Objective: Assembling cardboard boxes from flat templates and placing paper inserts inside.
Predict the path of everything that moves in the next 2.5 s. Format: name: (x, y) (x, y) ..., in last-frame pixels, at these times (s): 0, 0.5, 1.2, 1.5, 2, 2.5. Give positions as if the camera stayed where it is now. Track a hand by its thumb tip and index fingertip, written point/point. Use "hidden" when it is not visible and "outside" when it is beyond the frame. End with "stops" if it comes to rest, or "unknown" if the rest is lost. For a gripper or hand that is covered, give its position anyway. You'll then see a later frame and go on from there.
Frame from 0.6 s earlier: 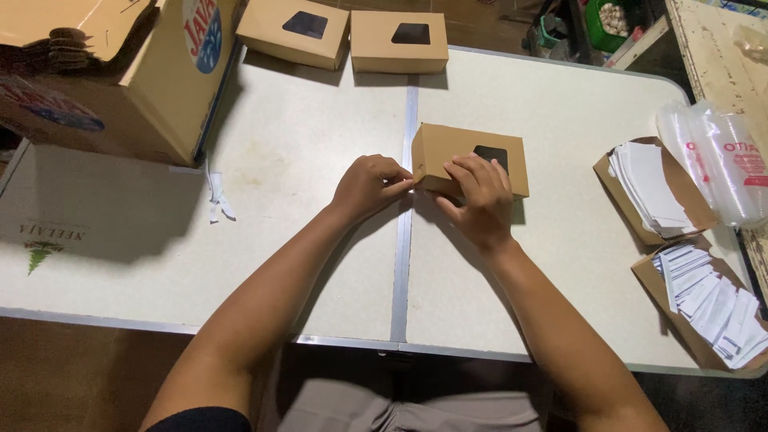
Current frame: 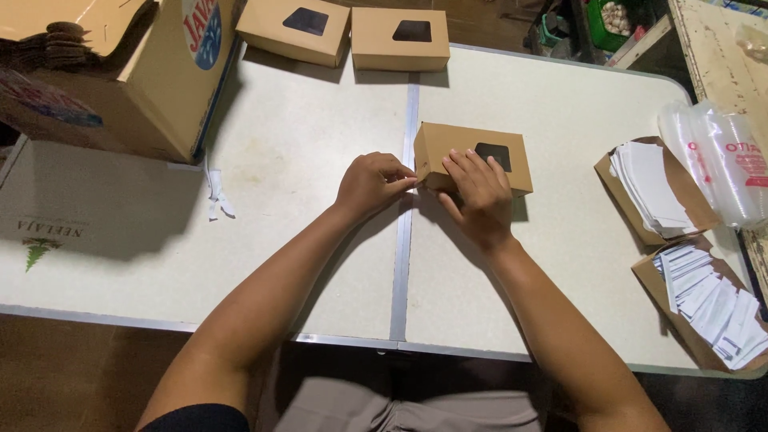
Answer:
brown cardboard box with window: (473, 158) (471, 159) (472, 160) (471, 160) (471, 165) (511, 105)
left hand: (414, 182)/(413, 177) (414, 184)/(413, 180) (420, 190)/(416, 183) (422, 185)/(418, 178) (415, 177)/(424, 141) (418, 175)/(418, 150)
right hand: (439, 192)/(443, 160) (436, 194)/(438, 162) (437, 195)/(434, 170) (436, 194)/(433, 172) (438, 204)/(438, 164) (496, 138)/(493, 101)

